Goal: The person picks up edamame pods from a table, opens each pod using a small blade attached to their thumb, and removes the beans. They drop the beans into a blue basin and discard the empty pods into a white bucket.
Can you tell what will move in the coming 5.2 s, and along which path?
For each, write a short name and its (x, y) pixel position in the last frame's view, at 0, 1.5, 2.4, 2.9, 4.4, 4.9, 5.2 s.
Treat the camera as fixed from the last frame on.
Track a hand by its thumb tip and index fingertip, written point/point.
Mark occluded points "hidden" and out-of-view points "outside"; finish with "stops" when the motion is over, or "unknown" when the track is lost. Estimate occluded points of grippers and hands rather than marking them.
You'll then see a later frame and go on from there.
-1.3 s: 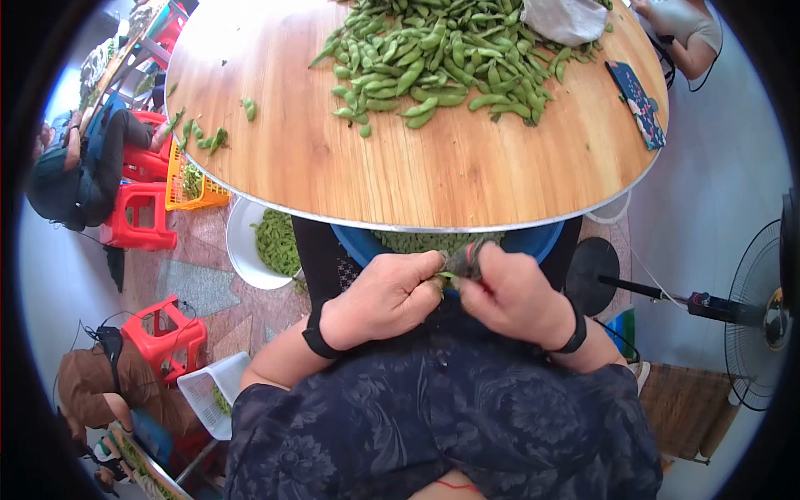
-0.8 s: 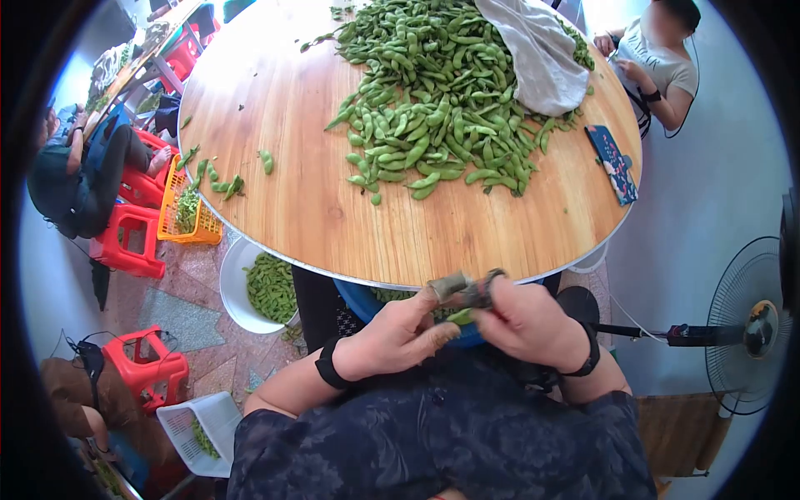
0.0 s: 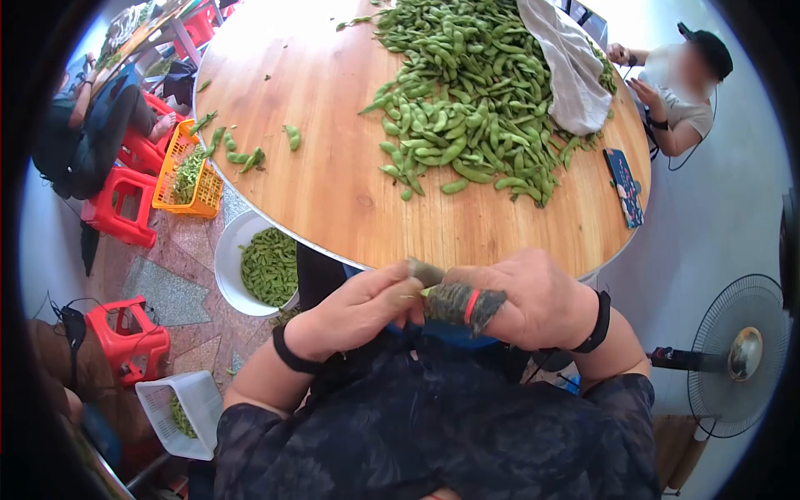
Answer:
small red-handled blade: (450, 312) (486, 350) (526, 257) (543, 204) (507, 343) (497, 324) (490, 330)
green edamame pod: (429, 294) (457, 309) (233, 226) hidden hidden hidden hidden
green edamame pod: (510, 182) (510, 182) (507, 188) (505, 192) (469, 312) (461, 313) (460, 336)
left hand: (413, 279)/(430, 281) (452, 314)/(441, 329) (265, 291)/(260, 268) (434, 287)/(447, 268) (471, 336)/(452, 318) (461, 319)/(441, 330) (460, 341)/(439, 346)
right hand: (474, 305)/(453, 293) (471, 319)/(461, 318) (552, 211)/(557, 202) (519, 195)/(516, 173) (486, 304)/(476, 309) (475, 328)/(490, 307) (472, 338)/(485, 321)

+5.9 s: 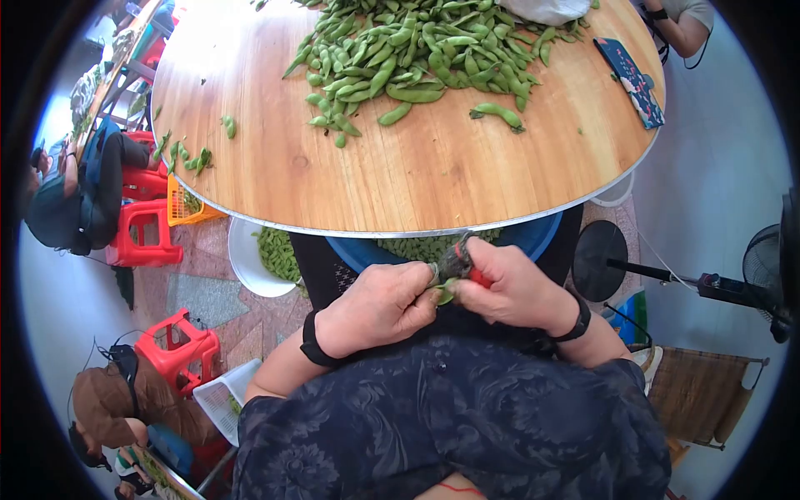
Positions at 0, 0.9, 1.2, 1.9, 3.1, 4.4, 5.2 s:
small red-handled blade: (478, 276) hidden hidden (469, 244) hidden hidden (502, 308)
green edamame pod: (445, 291) (423, 270) hidden hidden hidden hidden hidden
green edamame pod: (500, 112) (500, 112) (489, 110) (438, 250) (436, 256) (463, 231) (443, 247)
left hand: (433, 297)/(414, 294) (409, 280)/(427, 259) (233, 274)/(214, 239) (419, 264)/(437, 263) (422, 272)/(399, 250) (460, 273)/(463, 281) (444, 271)/(454, 273)
right hand: (453, 290)/(469, 278) (478, 220)/(488, 205) (511, 116)/(516, 99) (475, 245)/(465, 222) (465, 242)/(474, 227) (478, 229)/(486, 220) (454, 250)/(455, 260)

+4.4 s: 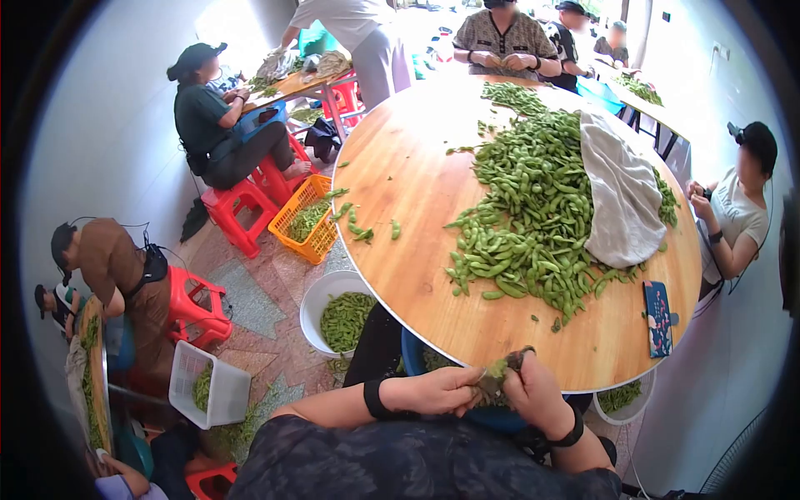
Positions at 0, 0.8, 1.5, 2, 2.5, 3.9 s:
small red-handled blade: hidden (494, 418) hidden hidden (527, 348) (500, 380)
green edamame pod: (495, 372) (478, 374) (470, 364) hidden hidden hidden
green edamame pod: (492, 295) (492, 295) (492, 295) (492, 308) (491, 322) (492, 332)
left hand: (482, 392)/(479, 399) (475, 385)/(477, 392) (466, 378)/(478, 377) (355, 312)/(361, 298) (486, 324)/(490, 338) (484, 348)/(481, 343)
right hand: (503, 375)/(510, 373) (486, 377)/(484, 382) (478, 377)/(488, 374) (496, 287)/(495, 280) (528, 315)/(530, 298) (492, 338)/(491, 343)

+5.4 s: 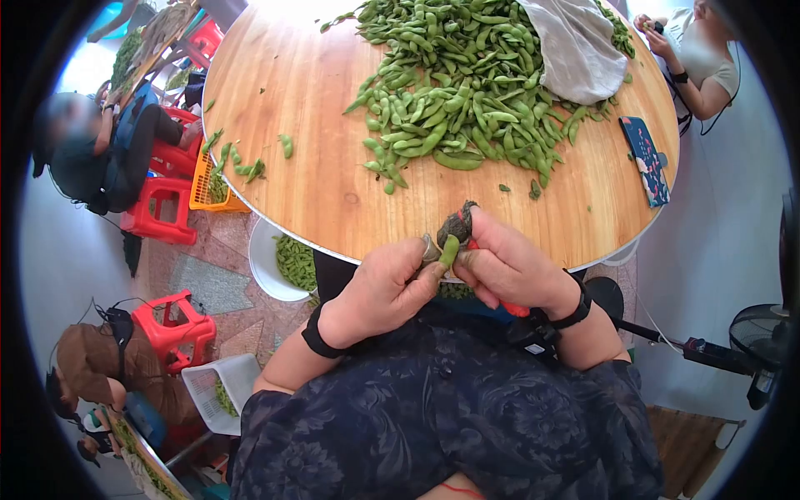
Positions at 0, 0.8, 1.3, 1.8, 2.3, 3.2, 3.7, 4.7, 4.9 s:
small red-handled blade: (490, 278) (476, 259) (473, 288) (452, 233) (428, 178) (476, 289) (480, 296) hidden hidden
green edamame pod: (449, 251) (438, 253) (435, 301) (314, 285) hidden hidden hidden hidden hidden
green edamame pod: hidden hidden hidden hidden (401, 174) (438, 268) (443, 268) (359, 284) (272, 275)
left hand: (438, 263)/(429, 266) (426, 257)/(424, 281) (425, 294)/(410, 315) (300, 284)/(299, 287) (291, 279)/(297, 263) (430, 280)/(414, 281) (432, 281)/(428, 292) (348, 297)/(343, 305) (282, 286)/(274, 286)
right hand: (470, 254)/(448, 249) (448, 262)/(448, 260) (464, 293)/(465, 277) (464, 290)/(468, 277) (400, 172)/(403, 150) (454, 262)/(450, 259) (450, 264)/(440, 266) (459, 312)/(469, 291) (464, 254)/(466, 242)

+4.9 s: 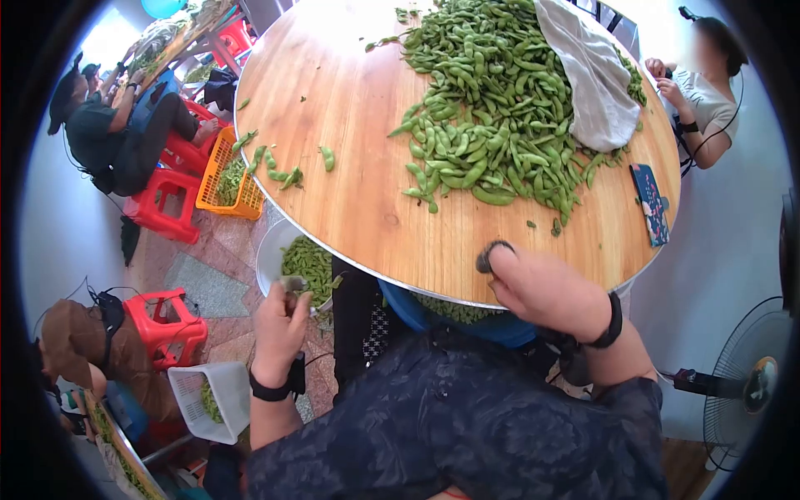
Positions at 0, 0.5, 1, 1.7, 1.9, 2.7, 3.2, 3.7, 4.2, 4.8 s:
small red-handled blade: hidden hidden (517, 295) (526, 336) (524, 330) (510, 345) hidden hidden hidden hidden
green edamame pod: hidden hidden (473, 264) (494, 311) (494, 295) (479, 305) (473, 318) (348, 294) hidden hidden
left hand: (309, 298)/(301, 297) (337, 293)/(336, 282) (469, 282)/(475, 284) (480, 324)/(472, 333) (488, 308)/(484, 324) (474, 307)/(467, 332) (466, 327)/(448, 334) (339, 303)/(324, 312) (310, 272)/(314, 259) (404, 253)/(405, 249)
right hand: (501, 280)/(505, 269) (423, 183)/(415, 167) (503, 264)/(488, 240) (503, 307)/(495, 308) (502, 292)/(492, 296) (491, 309)/(486, 309) (484, 328)/(497, 316) (493, 266)/(496, 258) (490, 309)/(493, 296) (454, 177)/(452, 172)

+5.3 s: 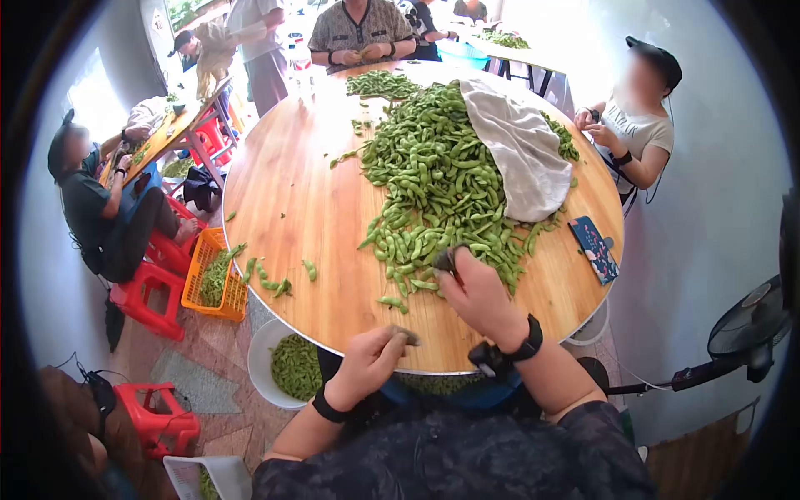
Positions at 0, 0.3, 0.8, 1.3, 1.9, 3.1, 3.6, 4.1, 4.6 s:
small red-handled blade: hidden hidden (473, 337) (476, 361) (478, 368) hidden hidden (518, 351) hidden
green edamame pod: (444, 290) (431, 303) (446, 332) (446, 344) (449, 356) (449, 367) (459, 364) (493, 354) (328, 361)
left hand: (403, 341)/(413, 342) (424, 317)/(441, 306) (443, 350)/(443, 338) (443, 355)/(438, 349) (445, 372)/(437, 370) (443, 358)/(454, 363) (460, 368)/(464, 370) (465, 383)/(478, 353) (329, 373)/(323, 354)
right hand: (444, 276)/(448, 272) (448, 348)/(445, 338) (465, 340)/(461, 334) (466, 348)/(456, 343) (466, 358)/(451, 355) (461, 367)/(469, 363) (469, 370)/(476, 362) (503, 352)/(500, 344) (394, 303)/(390, 299)

